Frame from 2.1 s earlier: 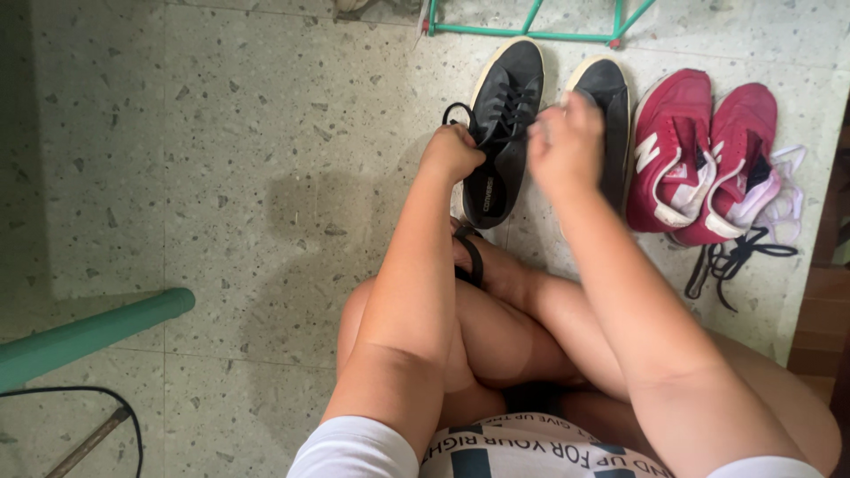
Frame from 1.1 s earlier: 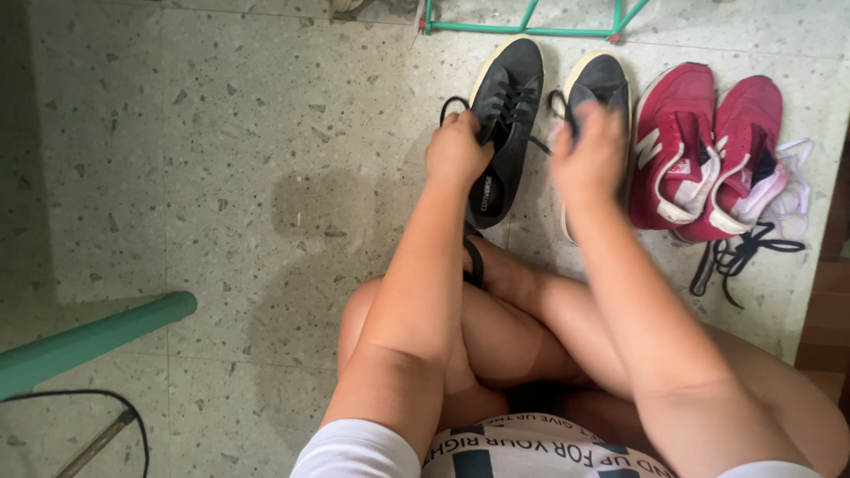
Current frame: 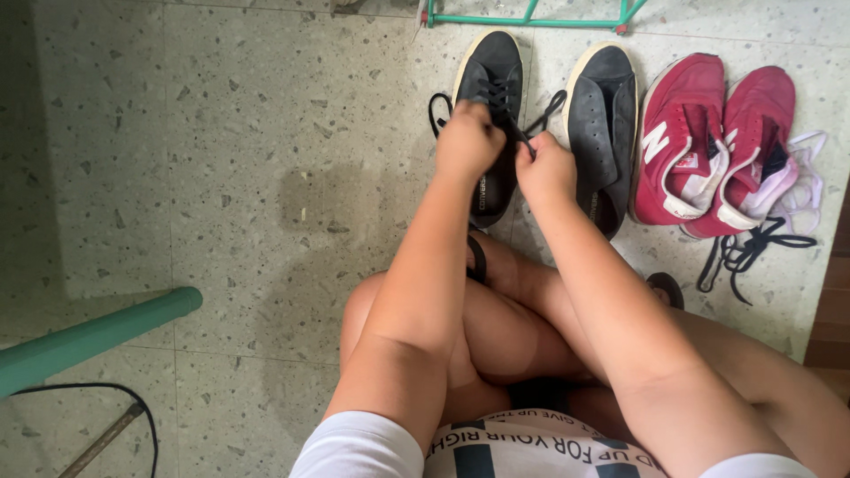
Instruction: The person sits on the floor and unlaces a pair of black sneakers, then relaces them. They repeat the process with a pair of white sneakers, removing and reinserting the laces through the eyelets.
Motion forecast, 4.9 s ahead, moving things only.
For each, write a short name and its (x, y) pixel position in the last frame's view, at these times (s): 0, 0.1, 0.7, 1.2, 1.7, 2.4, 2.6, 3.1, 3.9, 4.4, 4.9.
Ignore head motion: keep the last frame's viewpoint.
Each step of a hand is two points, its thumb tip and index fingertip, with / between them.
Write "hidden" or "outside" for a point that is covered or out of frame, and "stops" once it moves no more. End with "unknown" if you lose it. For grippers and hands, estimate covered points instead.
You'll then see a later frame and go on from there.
black sneaker with cream sole: (489, 129) (491, 127) (491, 128) (488, 127) (487, 127) (487, 127) (488, 126) (501, 126) (507, 125) (515, 121) (513, 131)
left hand: (493, 132)/(485, 125) (473, 105)/(464, 101) (505, 129)/(511, 118) (496, 131)/(499, 129) (432, 101)/(421, 76) (505, 141)/(505, 128) (499, 132)/(500, 131) (392, 85)/(389, 90) (487, 139)/(479, 104) (487, 136)/(473, 107) (494, 137)/(479, 115)
right hand: (520, 142)/(529, 149) (522, 142)/(533, 151) (519, 148)/(526, 150) (520, 143)/(528, 150) (525, 142)/(537, 145) (521, 143)/(530, 150) (521, 144)/(530, 152) (538, 147)/(547, 156) (509, 144)/(499, 119) (573, 116)/(574, 113) (498, 134)/(504, 124)

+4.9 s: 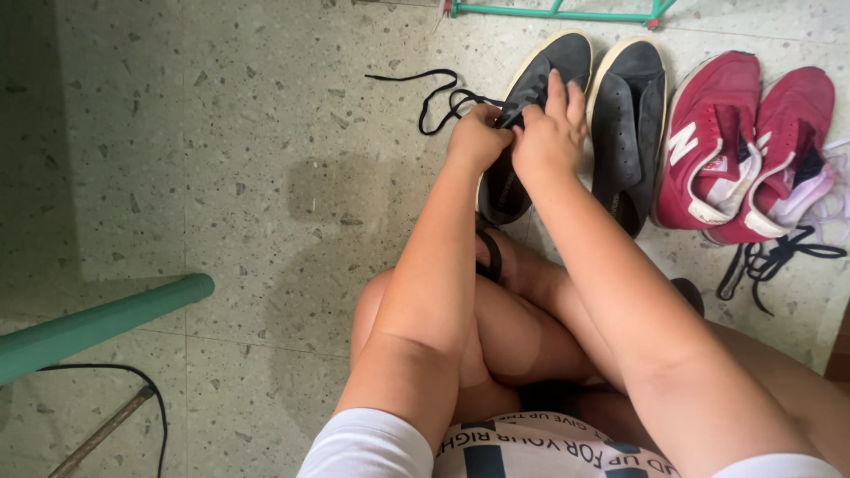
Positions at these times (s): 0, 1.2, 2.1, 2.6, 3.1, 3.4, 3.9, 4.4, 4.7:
black sneaker with cream sole: (531, 127) (531, 129) (536, 125) (507, 129) (515, 142) stops
black shoelace: (513, 106) (513, 110) (541, 100) (503, 96) (523, 115) (518, 110) stops
left hand: (512, 133)/(498, 110) (510, 137)/(499, 112) (510, 131)/(500, 102) (512, 123)/(508, 105) (522, 104)/(510, 106) (546, 128)/(539, 125) (537, 142)/(534, 126) (530, 144)/(519, 136) (474, 100)/(471, 114)
right hand: (517, 130)/(523, 119) (523, 128)/(527, 126) (525, 160)/(561, 121) (542, 139)/(540, 125) (567, 151)/(566, 140) (563, 159)/(560, 145) (557, 156)/(559, 143) (552, 145)/(559, 144) (561, 144)/(569, 138)

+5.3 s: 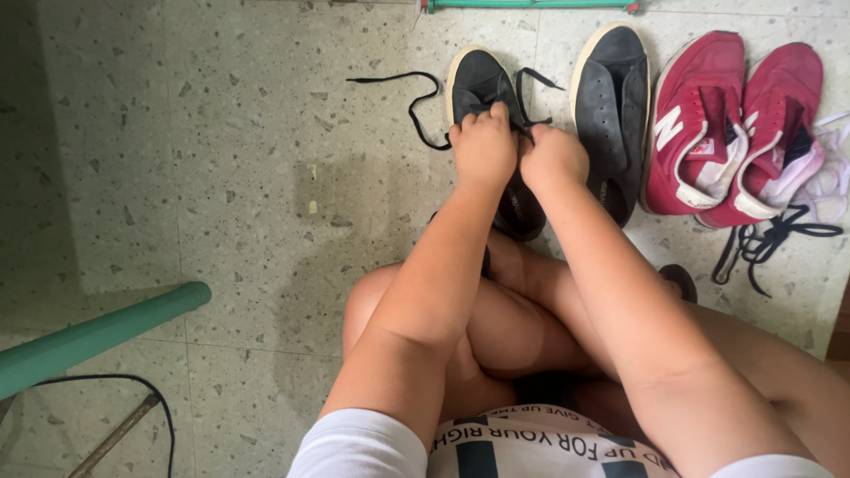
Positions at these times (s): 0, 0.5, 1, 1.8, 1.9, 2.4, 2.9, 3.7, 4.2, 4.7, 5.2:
black shoelace: (490, 108) (493, 110) (494, 109) (481, 102) (482, 103) (481, 105) (481, 104) (456, 111) (456, 111) (457, 111) (491, 109)
left hand: (512, 134)/(499, 120) (511, 135)/(510, 136) (515, 135)/(508, 138) (527, 139)/(520, 119) (527, 139)/(528, 124) (509, 135)/(513, 127) (519, 137)/(514, 133) (526, 153)/(484, 109) (507, 134)/(479, 103) (502, 139)/(473, 100) (503, 152)/(463, 106)
right hand: (522, 135)/(533, 130) (530, 136)/(534, 148) (529, 139)/(535, 148) (533, 134)/(538, 141) (534, 137)/(539, 146) (534, 137)/(537, 149) (534, 138)/(537, 147) (536, 144)/(544, 120) (502, 135)/(500, 119) (502, 133)/(506, 125) (560, 110)/(564, 100)

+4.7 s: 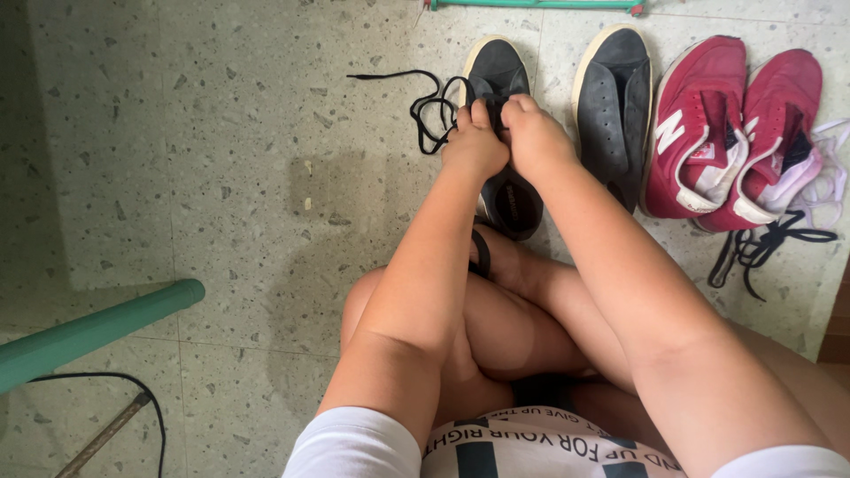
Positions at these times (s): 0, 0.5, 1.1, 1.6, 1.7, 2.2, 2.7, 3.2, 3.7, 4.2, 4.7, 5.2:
black shoelace: (460, 108) (494, 107) (490, 104) (513, 109) (504, 106) (537, 109) (529, 101) (534, 104) (530, 102) (518, 104) stops
left hand: (505, 137)/(476, 97) (506, 151)/(466, 103) (508, 152)/(464, 101) (509, 150)/(465, 98) (511, 148)/(463, 97) (509, 151)/(465, 97) (515, 143)/(467, 95) (509, 149)/(469, 96) (503, 137)/(496, 99) (513, 120)/(517, 107) (513, 121)/(513, 111) (500, 110)/(496, 88)
right hand: (505, 132)/(510, 123) (564, 110)/(568, 99) (518, 128)/(517, 130) (569, 102)/(566, 97) (531, 125)/(530, 116) (692, 64)/(695, 57) (514, 130)/(512, 131) (645, 98)/(651, 85) (547, 134)/(559, 113) (537, 131)/(536, 128) (539, 130)/(536, 128) (547, 135)/(547, 131)

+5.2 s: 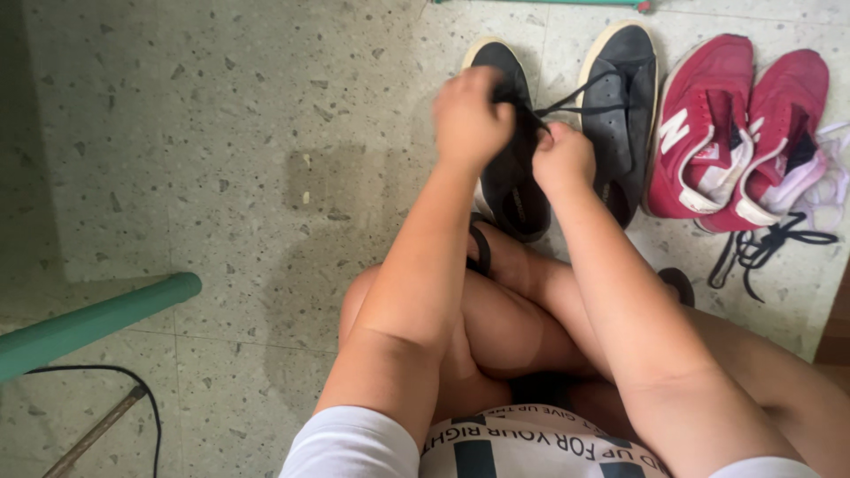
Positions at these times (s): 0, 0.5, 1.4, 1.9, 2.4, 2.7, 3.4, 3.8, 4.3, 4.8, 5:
black shoelace: (511, 102) (512, 103) (509, 106) (482, 98) (478, 105) (476, 105) (470, 102) (464, 102) (469, 98) (460, 110) (460, 109)
left hand: (497, 106)/(493, 83) (522, 126)/(524, 97) (511, 122)/(511, 122) (416, 78)/(415, 70) (532, 132)/(517, 111) (519, 129)/(512, 125) (495, 117)/(495, 99) (519, 125)/(519, 119) (486, 96)/(478, 88) (516, 124)/(513, 116) (508, 125)/(511, 122)

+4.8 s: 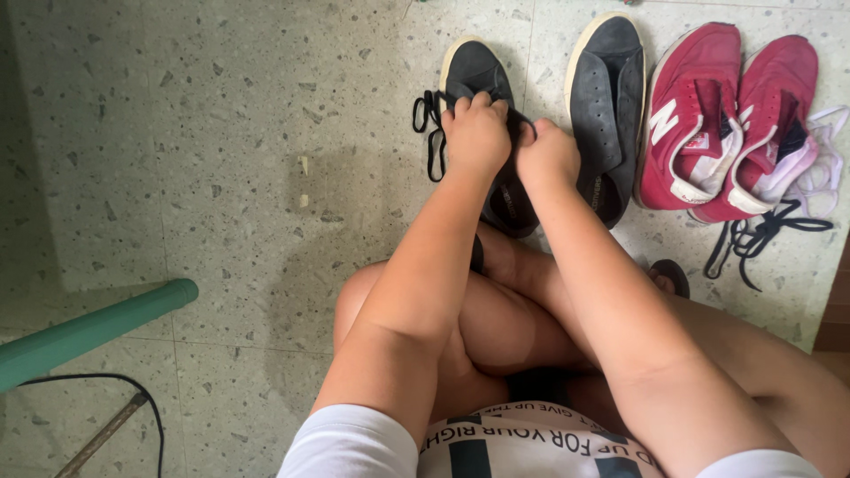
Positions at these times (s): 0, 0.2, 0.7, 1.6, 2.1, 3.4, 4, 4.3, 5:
black sneaker with cream sole: (490, 137) (490, 138) (502, 135) (499, 137) (493, 137) (514, 132) stops
black shoelace: (449, 108) (449, 107) (466, 95) (449, 106) (440, 109) (461, 108) (482, 95) (507, 92) (510, 94)
left hand: (506, 120)/(503, 112) (498, 121)/(500, 118) (451, 115)/(442, 106) (508, 117)/(503, 111) (504, 131)/(453, 88) (507, 136)/(462, 84) stops
right hand: (523, 125)/(530, 137) (530, 123)/(535, 137) (542, 121)/(548, 135) (530, 127)/(535, 124) (534, 130)/(539, 114) (514, 126)/(515, 119) (529, 117)/(529, 100) (556, 93)/(567, 67) (565, 95)/(581, 76)

